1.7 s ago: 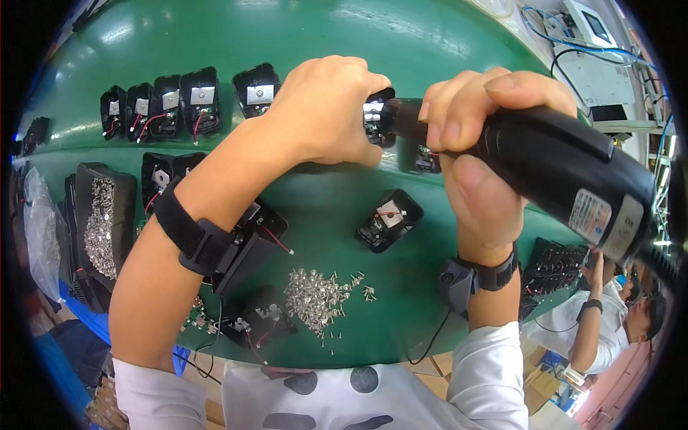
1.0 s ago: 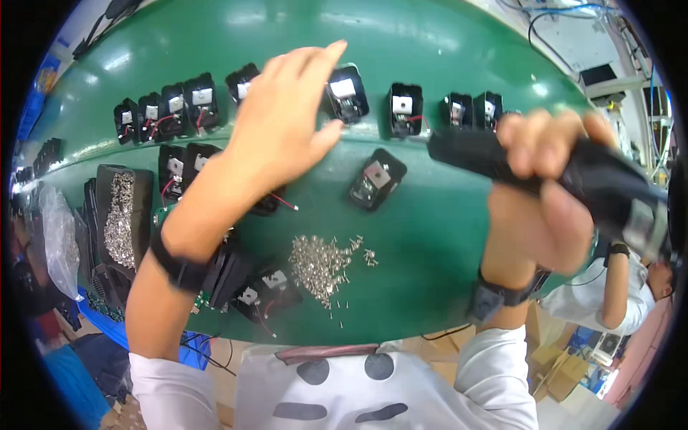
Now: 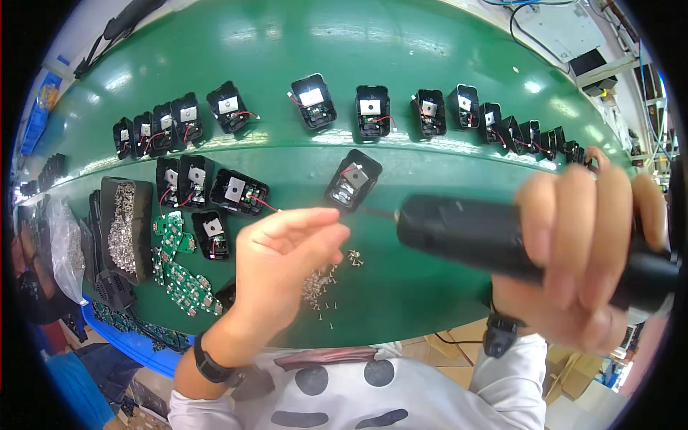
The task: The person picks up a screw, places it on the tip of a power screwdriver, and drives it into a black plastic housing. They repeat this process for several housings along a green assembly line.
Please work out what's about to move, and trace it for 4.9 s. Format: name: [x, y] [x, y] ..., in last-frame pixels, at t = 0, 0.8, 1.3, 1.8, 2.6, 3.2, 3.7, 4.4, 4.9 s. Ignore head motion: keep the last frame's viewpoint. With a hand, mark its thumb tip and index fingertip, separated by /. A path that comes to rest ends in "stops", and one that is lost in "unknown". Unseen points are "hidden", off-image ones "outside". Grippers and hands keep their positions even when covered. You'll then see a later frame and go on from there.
black power screwdriver: [537, 245] [495, 251] [506, 219] [511, 228] [507, 237] [528, 311] [522, 260] [532, 310] [511, 351]
black plastic housing: [354, 180] [354, 180] [374, 189] [380, 190] [389, 191] [235, 112] [248, 100] stops
left hand: [332, 233]/[334, 217] [320, 250]/[332, 207] [356, 215]/[382, 157] [364, 214]/[386, 156] [377, 210]/[385, 161] [251, 145]/[249, 83] [289, 161]/[298, 128] [364, 258]/[372, 252] [327, 276]/[349, 275]
right hand: [555, 365]/[639, 257] [495, 323]/[580, 218] [461, 260]/[511, 167] [466, 277]/[522, 178] [433, 264]/[475, 201] [495, 342]/[545, 279] [467, 286]/[500, 224] [510, 345]/[568, 293] [544, 427]/[617, 377]

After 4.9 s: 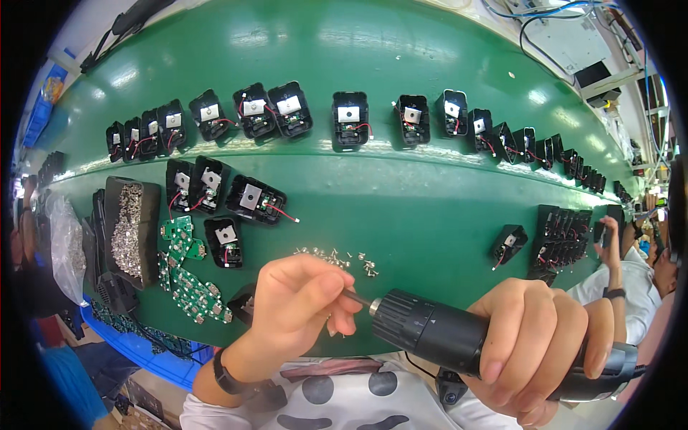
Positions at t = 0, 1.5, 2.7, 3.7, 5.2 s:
black power screwdriver: [500, 346] [460, 76] [528, 182] [453, 147] [570, 270]
black plastic housing: [257, 200] [257, 200] [257, 200] [257, 200] [424, 221]
left hand: [323, 277]/[344, 277] [339, 146]/[348, 88] [343, 142]/[343, 71] [396, 151]/[414, 118] [389, 235]/[438, 221]
right hand: [537, 423]/[610, 369] [442, 99]/[449, 12] [457, 191]/[484, 95] [267, 376]/[259, 361] [516, 276]/[553, 185]

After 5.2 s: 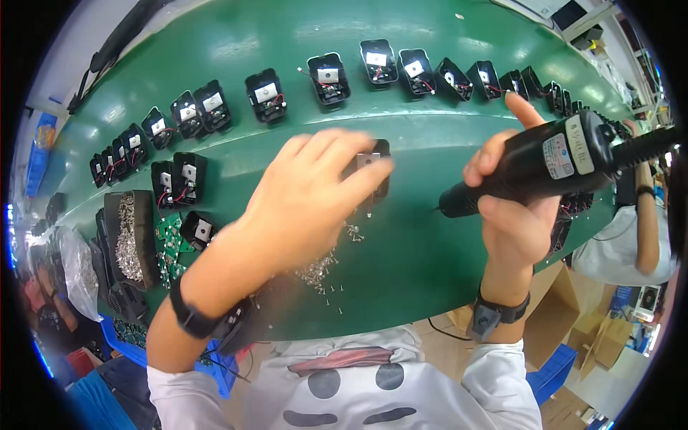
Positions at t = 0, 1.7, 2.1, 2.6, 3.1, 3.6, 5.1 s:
black power screwdriver: [532, 163] [519, 359] [541, 296] [494, 111] [495, 108] [486, 144] [577, 198]
black plastic housing: [370, 169] [379, 168] [379, 168] [392, 170] [407, 171] [417, 173] [241, 85]
left hand: [341, 193]/[386, 167] [338, 264]/[355, 272] [382, 297]/[396, 278] [370, 201]/[394, 130] [384, 202]/[402, 140] [406, 201]/[409, 138] [417, 322]/[430, 277]
right hand: [485, 204]/[507, 95] outside/[609, 401] [544, 389]/[642, 337] [474, 209]/[527, 125] [489, 221]/[534, 117] [463, 219]/[499, 157] [490, 215]/[505, 155]

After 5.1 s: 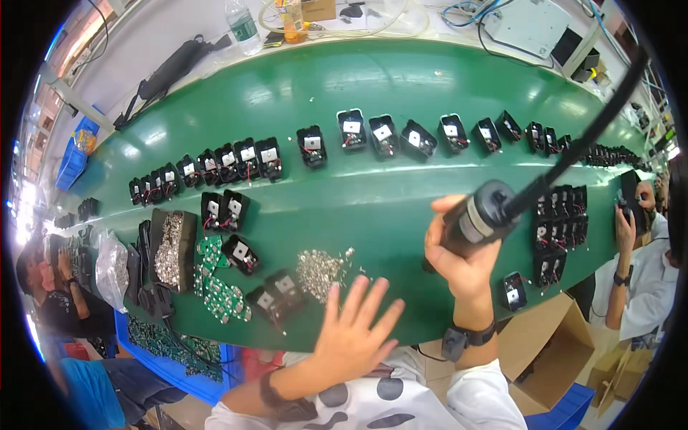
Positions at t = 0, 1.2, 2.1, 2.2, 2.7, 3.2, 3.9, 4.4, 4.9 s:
black power screwdriver: [471, 224] [492, 266] [501, 254] [482, 293] outside [310, 374] [312, 75] [312, 76] [321, 69]
left hand: [389, 339]/[397, 299] [366, 287]/[367, 262] [318, 257]/[314, 245] [307, 270]/[308, 250] [257, 318]/[256, 303] [260, 265]/[269, 253] [310, 163]/[306, 117] stops
right hand: [428, 246]/[438, 200] [466, 268]/[503, 239] [466, 261]/[490, 221] [459, 301]/[494, 243] outside [295, 420]/[323, 417] [290, 101]/[311, 54] [292, 97]/[317, 56] [289, 96]/[305, 63]

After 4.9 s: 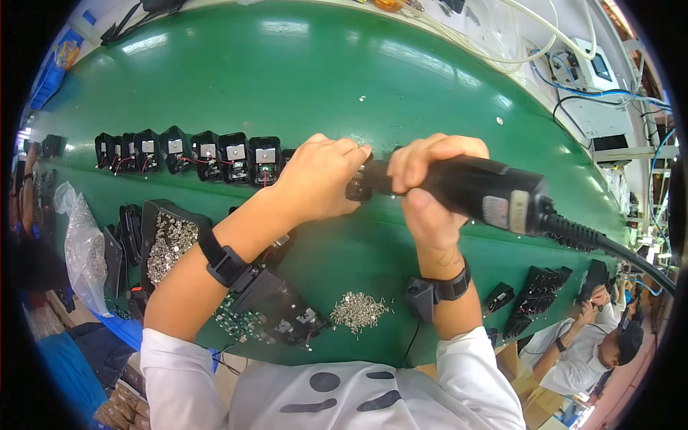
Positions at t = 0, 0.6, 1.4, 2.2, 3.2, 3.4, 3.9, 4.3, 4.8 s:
black power screwdriver: [462, 188] [431, 205] [458, 305] [499, 365] [481, 387] [482, 383] [493, 367] [510, 226] [486, 178]
left hand: [348, 200]/[361, 152] [356, 209]/[358, 168] [363, 304]/[359, 293] [359, 286]/[358, 287] [373, 301]/[376, 312] [368, 294]/[373, 304] [379, 296]/[377, 312] [373, 177]/[383, 132] [373, 186]/[376, 149]
right hand: [404, 193]/[438, 150] [408, 203]/[438, 174] [420, 305]/[443, 282] [470, 374]/[508, 344] [468, 415]/[518, 397] [472, 416]/[523, 395] [495, 402]/[545, 371] [467, 225]/[519, 168] [439, 175]/[479, 119]

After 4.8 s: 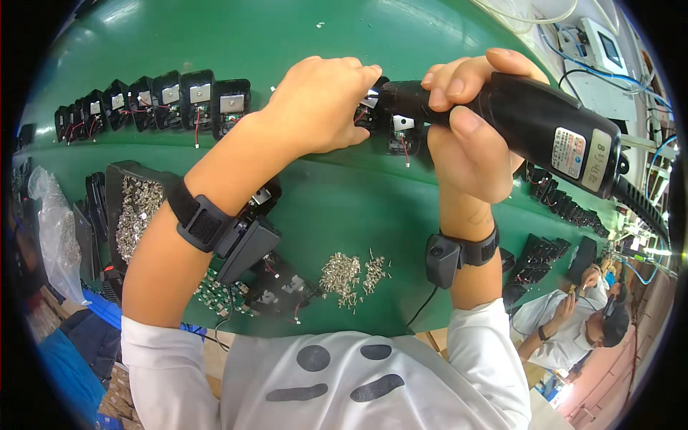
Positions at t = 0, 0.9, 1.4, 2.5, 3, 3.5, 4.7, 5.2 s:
black power screwdriver: [511, 120] [481, 159] [508, 289] [512, 341] [569, 268] [521, 157] [515, 339] [516, 361]
left hand: [361, 125]/[366, 82] [352, 129]/[370, 76] [359, 256]/[371, 248] [359, 239]/[379, 240] [404, 221]/[403, 192] [368, 152]/[392, 89] [360, 249]/[378, 207] [363, 265]/[363, 263]
right hand: [450, 109]/[505, 48] [391, 132]/[488, 49] [459, 282]/[506, 251] [510, 388]/[559, 362] [550, 309]/[615, 271] [473, 153]/[527, 104] [481, 346]/[512, 319] [480, 370]/[510, 359]

